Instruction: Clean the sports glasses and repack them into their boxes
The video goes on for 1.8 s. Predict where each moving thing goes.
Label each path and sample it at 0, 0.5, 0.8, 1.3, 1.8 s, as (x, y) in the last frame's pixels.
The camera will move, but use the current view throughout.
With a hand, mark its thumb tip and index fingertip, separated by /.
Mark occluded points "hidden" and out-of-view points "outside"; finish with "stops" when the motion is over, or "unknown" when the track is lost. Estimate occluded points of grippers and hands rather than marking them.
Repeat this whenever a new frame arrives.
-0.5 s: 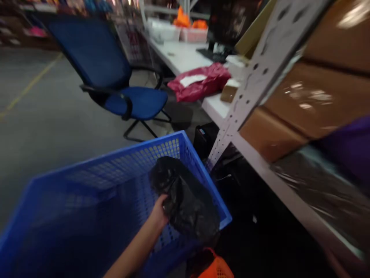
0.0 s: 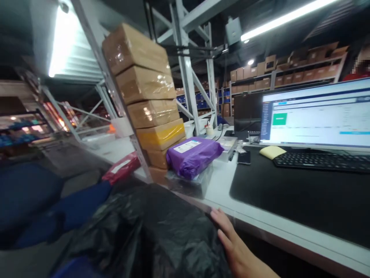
black plastic parcel with white label: (147, 236) (324, 191) outside (345, 191) (352, 193)
right hand: (212, 273)/(205, 233) outside/(352, 214) outside outside/(351, 223) unknown

